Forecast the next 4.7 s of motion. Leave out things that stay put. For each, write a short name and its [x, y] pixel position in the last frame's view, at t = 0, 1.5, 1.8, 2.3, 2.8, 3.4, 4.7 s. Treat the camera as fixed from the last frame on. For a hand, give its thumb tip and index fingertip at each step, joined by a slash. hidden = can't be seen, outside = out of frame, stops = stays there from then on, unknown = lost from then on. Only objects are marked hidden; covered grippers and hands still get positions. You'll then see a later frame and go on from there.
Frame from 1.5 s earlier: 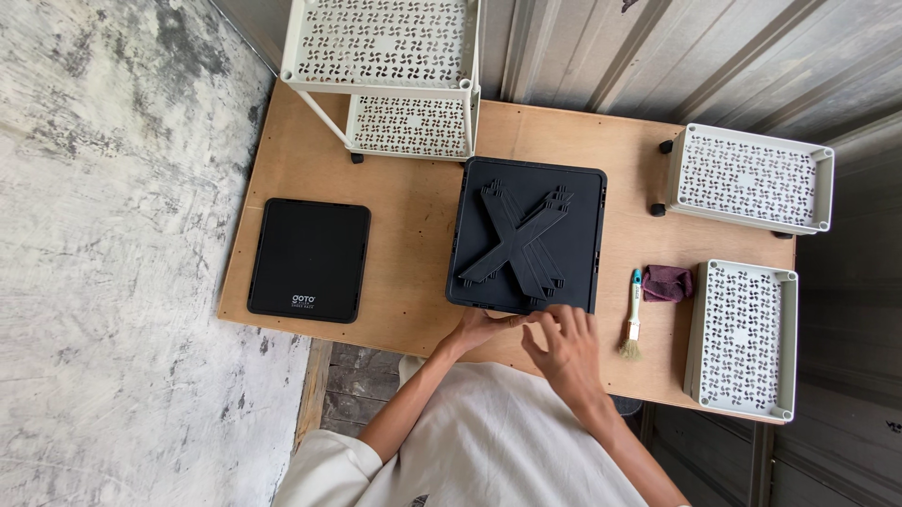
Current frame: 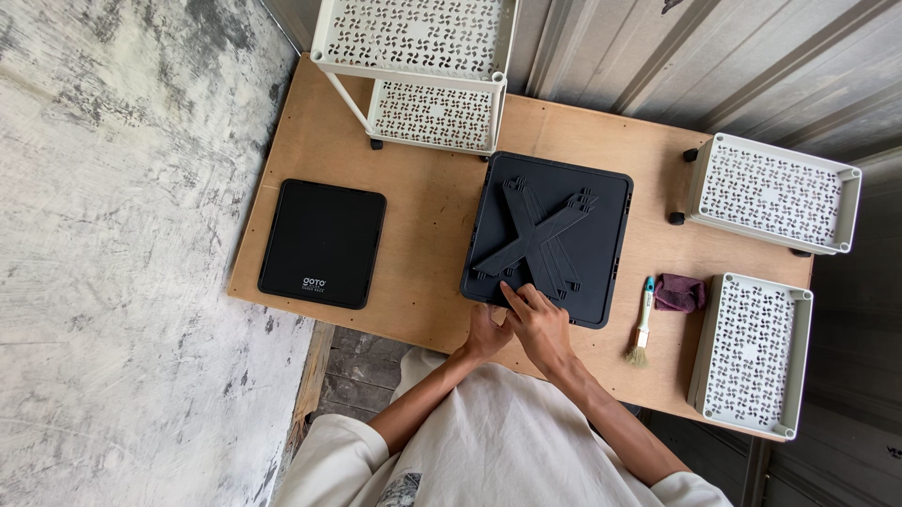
left hand: [514, 312]/[515, 304] [528, 299]/[528, 293] [530, 302]/[518, 302] [519, 302]/[515, 300] [518, 297]/[512, 305] [501, 318]/[502, 296] [468, 194]/[483, 187]
right hand: [511, 309]/[504, 283] [519, 310]/[522, 282] [503, 318]/[501, 291] [503, 312]/[497, 291] [501, 310]/[499, 292] [505, 313]/[499, 293] [598, 302]/[598, 295]

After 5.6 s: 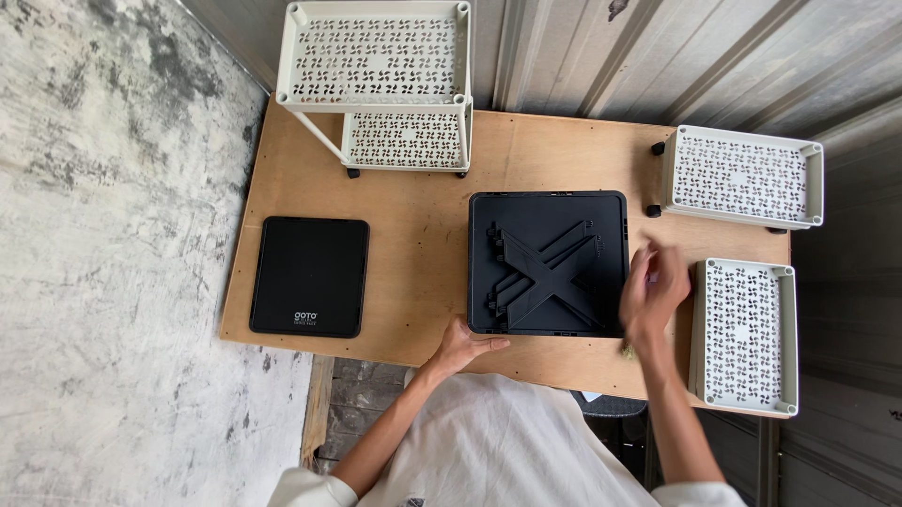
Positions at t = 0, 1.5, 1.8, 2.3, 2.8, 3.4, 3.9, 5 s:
stack of black X-shaped braces: [543, 279] [549, 276] [553, 273] [555, 272] stops
left hand: [507, 344]/[503, 329] [534, 324]/[536, 320] [535, 330]/[537, 323] [551, 325]/[552, 319] [561, 325]/[561, 306] [556, 327]/[554, 302] [568, 324]/[566, 302] [553, 335]/[553, 319]
right hand: [645, 247]/[641, 239] [525, 333]/[519, 310] [536, 340]/[532, 320] [586, 329]/[573, 331] [593, 327]/[586, 329] [596, 324]/[588, 327] [601, 317]/[596, 330] [554, 344]/[561, 327]

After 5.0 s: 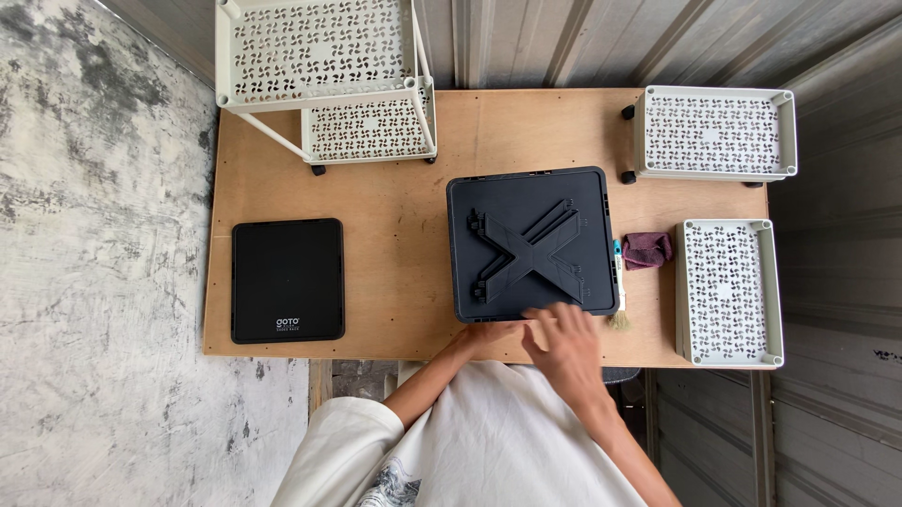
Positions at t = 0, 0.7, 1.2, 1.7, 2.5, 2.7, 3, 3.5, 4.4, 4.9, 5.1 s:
black square tray: [533, 245] [531, 248] [534, 246] [531, 244] [534, 242] [540, 244] [538, 243] [535, 247] [521, 253] [519, 259] [519, 260]
stack of black X-shaped braces: [528, 255] [526, 257] [533, 251] [534, 249] [536, 245] [542, 242] [541, 210] [538, 215] [516, 218] [516, 224] [517, 226]
left hand: [531, 317]/[528, 300] [523, 306]/[522, 295] [522, 306]/[522, 294] [526, 301]/[529, 284] [534, 314]/[525, 289] [527, 312]/[537, 300] [530, 313]/[530, 290] [444, 277]/[442, 257] [438, 242]/[441, 234] stops
right hand: [526, 329]/[531, 312] [502, 319]/[491, 297] [509, 318]/[494, 291] [572, 312]/[568, 296] [570, 309]/[567, 298] [575, 305]/[575, 295] [576, 307]/[572, 297] [570, 308]/[569, 305] [568, 303]/[558, 304] [602, 331]/[623, 300] [665, 238]/[647, 232]

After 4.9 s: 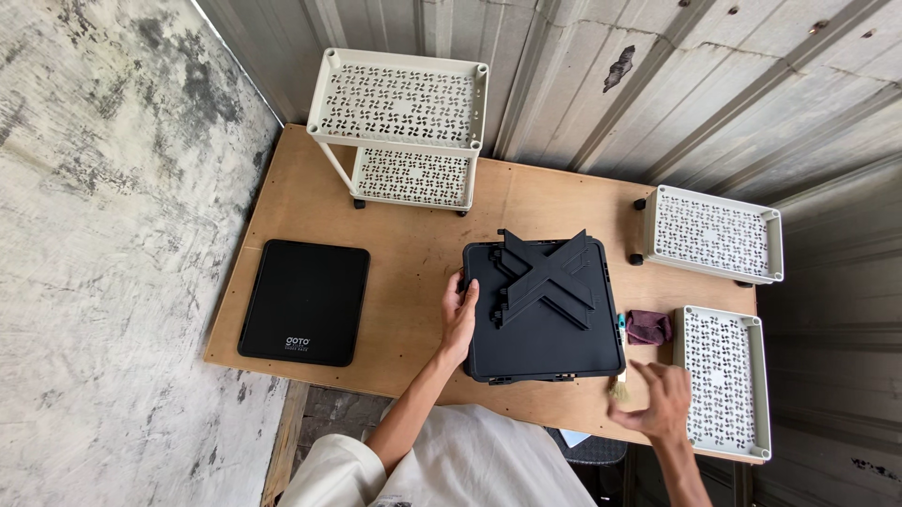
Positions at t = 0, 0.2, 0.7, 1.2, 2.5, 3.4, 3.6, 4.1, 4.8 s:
black square tray: [543, 310] [540, 311] [530, 312] [524, 323] [536, 331] [442, 327] [405, 319] [359, 316] [335, 307]
stack of black X-shaped braces: [544, 277] [543, 280] [531, 277] [531, 289] [545, 299] [433, 303] [402, 292] [339, 322] [336, 304]
left hand: [476, 281]/[477, 272] [477, 281]/[478, 274] [468, 281]/[469, 272] [472, 277]/[470, 269] [482, 277]/[481, 264] [354, 305]/[355, 291] [313, 311]/[317, 299] [270, 331]/[273, 320] [282, 352]/[280, 353]
right hand: [611, 391]/[634, 362] [674, 312]/[657, 305] [572, 265]/[570, 264] [567, 254]/[549, 254] [569, 228]/[533, 245] [425, 325]/[408, 271] [389, 318]/[366, 271] [330, 338]/[285, 313] [467, 309]/[461, 281]

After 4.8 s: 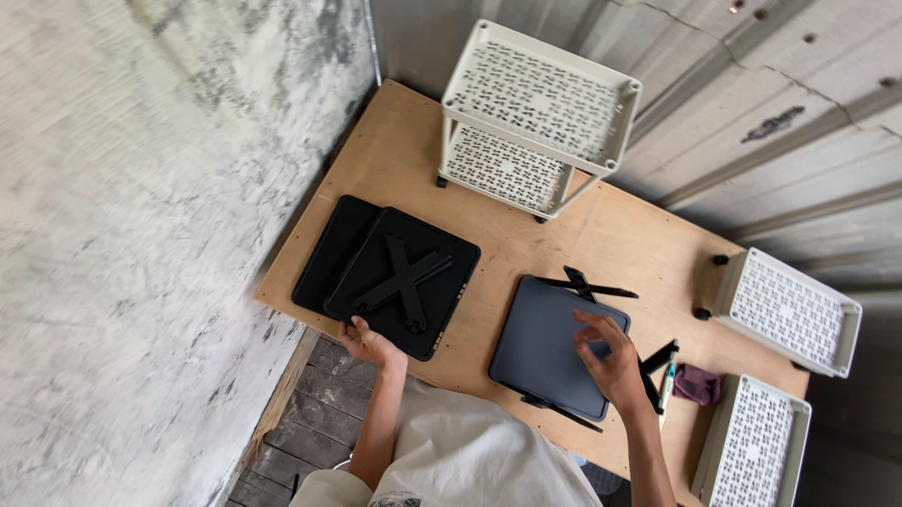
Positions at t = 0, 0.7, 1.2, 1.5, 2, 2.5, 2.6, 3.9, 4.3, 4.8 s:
black square tray: [402, 283] [403, 285] [421, 285] stops
black square tray: [560, 348] [560, 348] [560, 348] [559, 346] [572, 342] [566, 342] [569, 340] [583, 341] stops
stack of black X-shaped braces: [404, 280] [408, 284] [423, 285] stops
black X-shaped brace: [582, 286] [582, 286] [582, 286] [579, 285] [545, 290] [529, 315] [531, 314] [544, 320] stops
black X-shaped brace: [647, 372] [647, 372] [647, 372] [648, 374] [646, 306] [605, 280] [606, 278] [615, 283] stops
black X-shaped brace: [560, 410] [560, 410] [560, 410] [560, 410] [631, 413] [648, 384] [650, 383] [653, 378] [653, 381] [661, 379]
left hand: [354, 316]/[346, 315] [370, 329]/[365, 329] [509, 307]/[500, 284] [582, 292]/[573, 278] [550, 303]/[544, 297] [540, 337]/[531, 322] [541, 338]/[528, 321] [633, 368]/[647, 334] [638, 372]/[648, 336] [630, 374]/[648, 336]
right hand: [574, 339]/[575, 309] [740, 426]/[731, 418] [620, 433]/[639, 418] [622, 403]/[642, 391] [654, 335]/[657, 322] [622, 300]/[617, 290] [625, 300]/[621, 290] [655, 359]/[639, 351] [653, 364]/[636, 358] [674, 372]/[651, 363]

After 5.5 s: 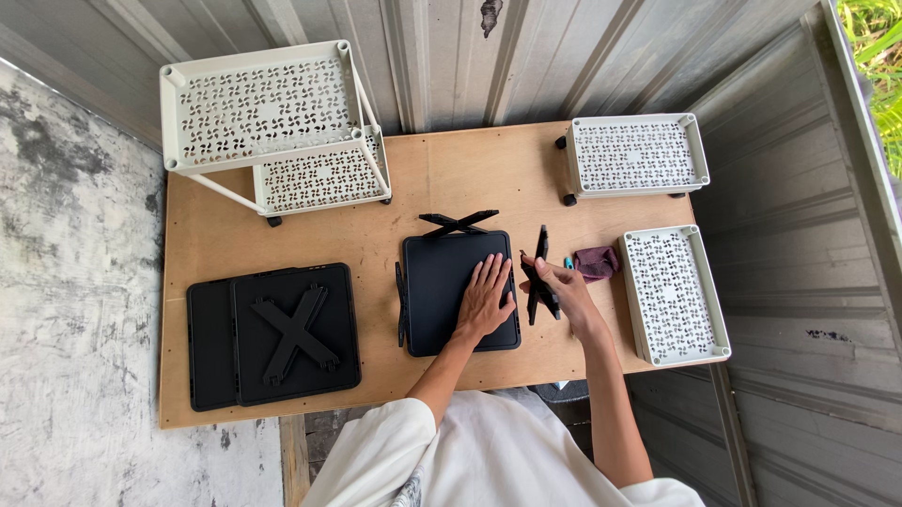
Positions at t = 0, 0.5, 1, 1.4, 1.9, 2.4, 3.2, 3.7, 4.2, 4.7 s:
black X-shaped brace: [402, 304] [402, 304] [402, 304] [401, 316] [403, 317] [411, 323] [414, 330] [412, 334] [408, 332] [415, 324]
black X-shaped brace: [540, 279] [517, 311] [465, 296] [468, 294] [466, 295] [458, 302] [451, 310] stops
left hand: [510, 296]/[506, 259] [471, 313]/[486, 311] [416, 355]/[407, 357] [412, 338]/[401, 322] [414, 344]/[404, 326] [406, 359]/[410, 337] [422, 336]/[397, 279] stops
right hand: [540, 261]/[527, 264] [521, 290]/[524, 318] [466, 282]/[485, 313] [465, 284]/[491, 306] [462, 283]/[491, 302] [456, 290]/[487, 310] [408, 320]/[428, 327] [401, 315]/[427, 329] [404, 357]/[413, 353] [405, 339]/[416, 340]

